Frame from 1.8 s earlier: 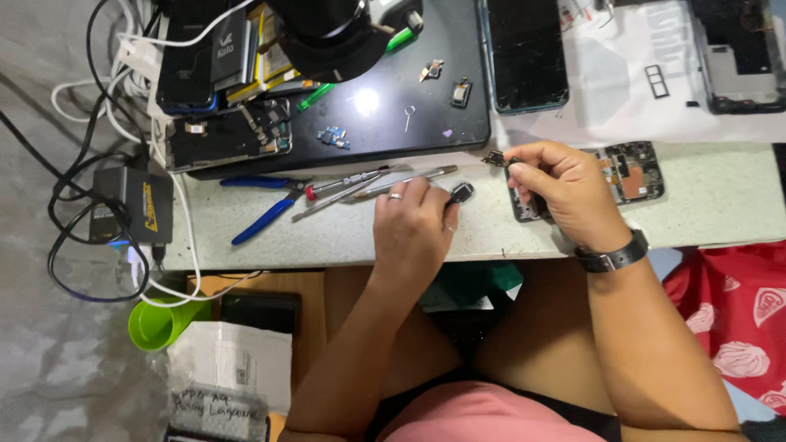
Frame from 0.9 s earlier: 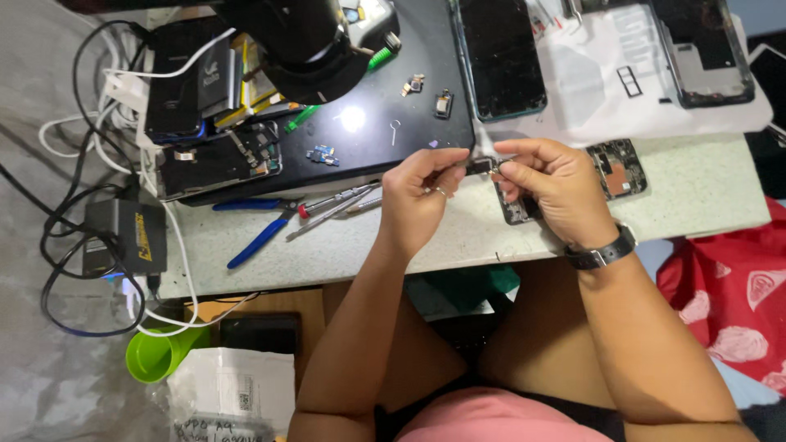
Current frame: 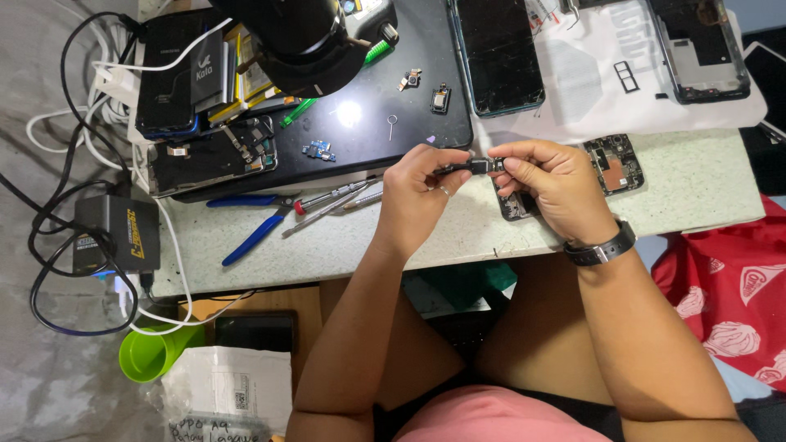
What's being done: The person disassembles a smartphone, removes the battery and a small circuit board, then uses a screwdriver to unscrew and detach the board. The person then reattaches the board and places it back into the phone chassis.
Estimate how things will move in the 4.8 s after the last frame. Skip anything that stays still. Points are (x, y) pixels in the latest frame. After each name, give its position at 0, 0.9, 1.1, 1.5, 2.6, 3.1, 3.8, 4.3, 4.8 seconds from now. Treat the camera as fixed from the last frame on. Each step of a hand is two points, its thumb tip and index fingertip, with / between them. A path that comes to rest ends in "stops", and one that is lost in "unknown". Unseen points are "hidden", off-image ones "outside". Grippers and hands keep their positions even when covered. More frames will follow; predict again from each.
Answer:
left hand: (470, 177)/(466, 156) (444, 173)/(414, 132) (461, 170)/(458, 132) (473, 178)/(473, 155) (473, 184)/(471, 163) (467, 180)/(470, 164) (464, 179)/(467, 160) (462, 179)/(469, 162) (472, 182)/(474, 164)

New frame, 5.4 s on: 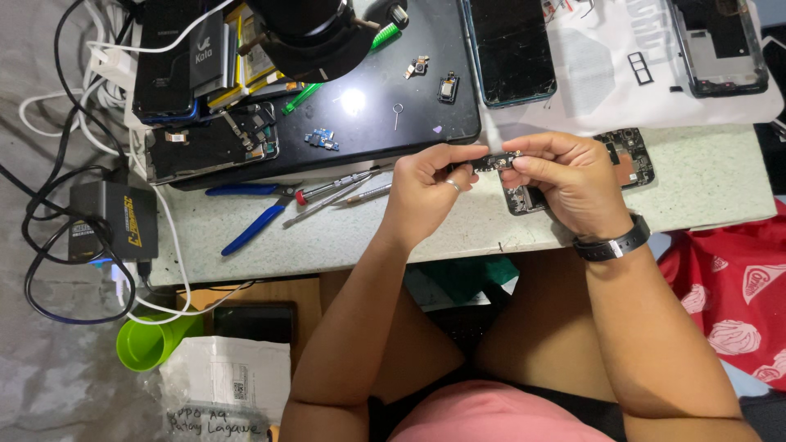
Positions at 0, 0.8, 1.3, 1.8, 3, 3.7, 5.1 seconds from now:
left hand: (468, 171)/(483, 149) (471, 162)/(472, 142) (481, 170)/(483, 153) (487, 172)/(487, 158) (479, 169)/(481, 152) stops

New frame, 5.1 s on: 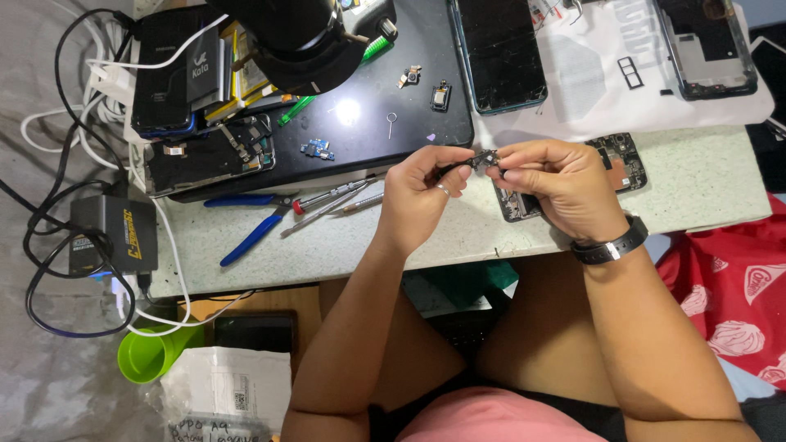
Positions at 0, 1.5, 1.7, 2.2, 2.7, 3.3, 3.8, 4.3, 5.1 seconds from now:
small charging-port circuit board: (488, 160) (497, 156) (488, 164) (484, 177) (482, 176) (483, 177) (484, 175) stops
black plastic speaker cover: (457, 166) (451, 169) (451, 162) (473, 142) (466, 140) (465, 142) (463, 141) (460, 140) (465, 155)
left hand: (469, 171)/(469, 157) (466, 177)/(464, 166) (457, 173)/(443, 133) (476, 155)/(474, 112) (475, 153)/(467, 110) (472, 154)/(465, 114) (469, 150)/(462, 110) (466, 151)/(459, 113) (475, 158)/(460, 136)
right hand: (515, 171)/(509, 159) (502, 167)/(501, 136) (495, 178)/(487, 143) (494, 189)/(483, 150) (494, 187)/(492, 133) (498, 183)/(493, 136) (500, 183)/(494, 139) (501, 182)/(496, 140) (498, 182)/(494, 165)

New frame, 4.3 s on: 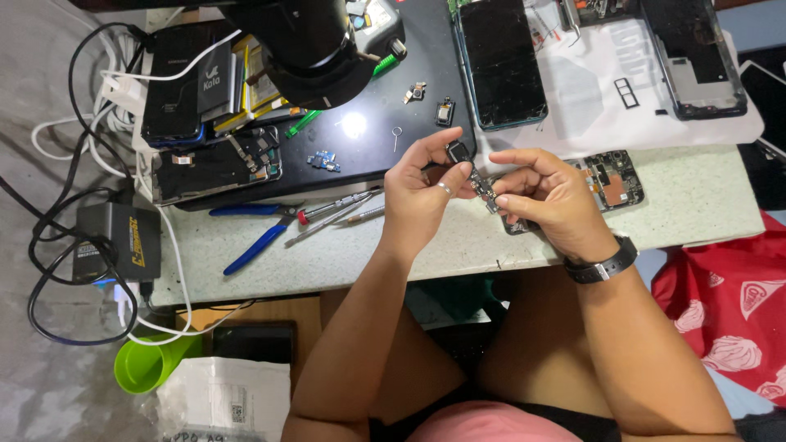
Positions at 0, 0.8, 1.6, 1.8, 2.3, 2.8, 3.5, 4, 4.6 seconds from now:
small charging-port circuit board: (485, 193) (490, 190) (497, 174) (499, 173) (501, 170) (501, 168) (500, 167) (497, 171) (496, 176)
black plastic speaker cover: (462, 157) (466, 171) (455, 177) (457, 182) (461, 180) (460, 179) (457, 181) stops
left hand: (468, 167)/(461, 132) (476, 174)/(461, 153) (469, 175)/(455, 170) (475, 181)/(460, 179) (475, 180)/(467, 175) (477, 181)/(478, 168) stops
right hand: (501, 198)/(496, 158) (498, 198)/(494, 182) (511, 187)/(510, 157) (516, 179)/(512, 153) (520, 175)/(515, 148) (517, 174)/(513, 151) (517, 171)/(513, 148) (514, 174)/(509, 150) (509, 176)/(509, 160)

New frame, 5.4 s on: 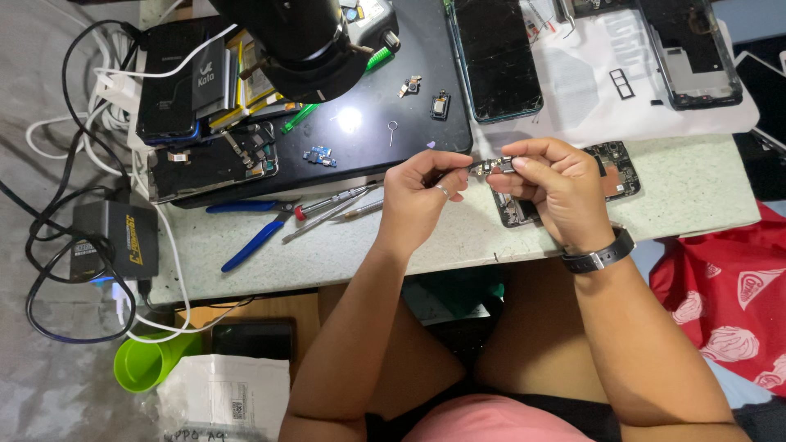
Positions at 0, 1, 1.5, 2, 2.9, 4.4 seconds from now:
small charging-port circuit board: (494, 167) (496, 168) (494, 165) (548, 187) (517, 210) (516, 196)
black plastic speaker cover: (448, 174) (457, 177) (455, 174) (438, 165) (462, 161) (485, 216)
left hand: (465, 174)/(468, 160) (474, 178)/(477, 164) (472, 177)/(471, 162) (458, 158)/(450, 152) (470, 163)/(465, 157) (495, 218)/(503, 202)
right hand: (520, 160)/(509, 150) (519, 163)/(504, 155) (516, 164)/(506, 157) (551, 190)/(555, 183) (526, 226)/(522, 217) (531, 199)/(533, 190)

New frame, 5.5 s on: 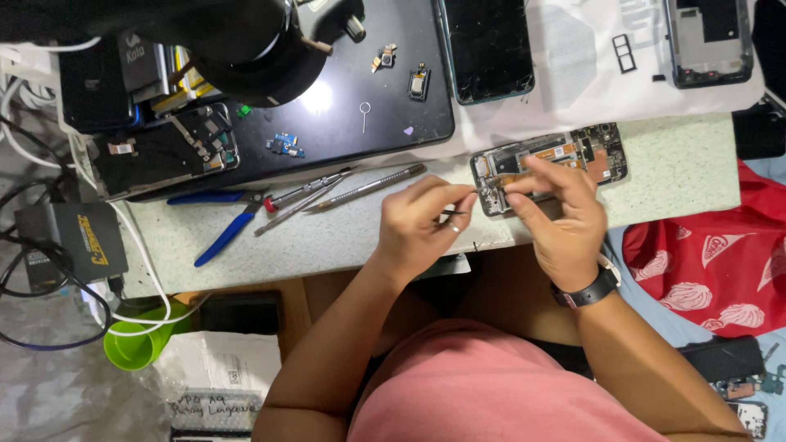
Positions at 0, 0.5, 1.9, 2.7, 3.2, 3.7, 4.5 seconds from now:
small charging-port circuit board: (500, 194) (497, 190) (481, 199) (482, 201) (482, 201) hidden hidden
black plastic speaker cover: (451, 212) (463, 214) (465, 219) (465, 180) (475, 182) (479, 189) (480, 186)
left hand: (472, 198)/(470, 188) (477, 216)/(485, 165) (486, 229)/(469, 172) (457, 187)/(464, 154) (462, 188)/(465, 157) (472, 161)/(468, 141) (469, 161)/(480, 139)
right hand: (508, 197)/(521, 172) (507, 194)/(507, 186) (493, 218)/(490, 201) (499, 193)/(504, 165) (498, 193)/(505, 158) (494, 206)/(500, 188) (482, 219)/(501, 199)

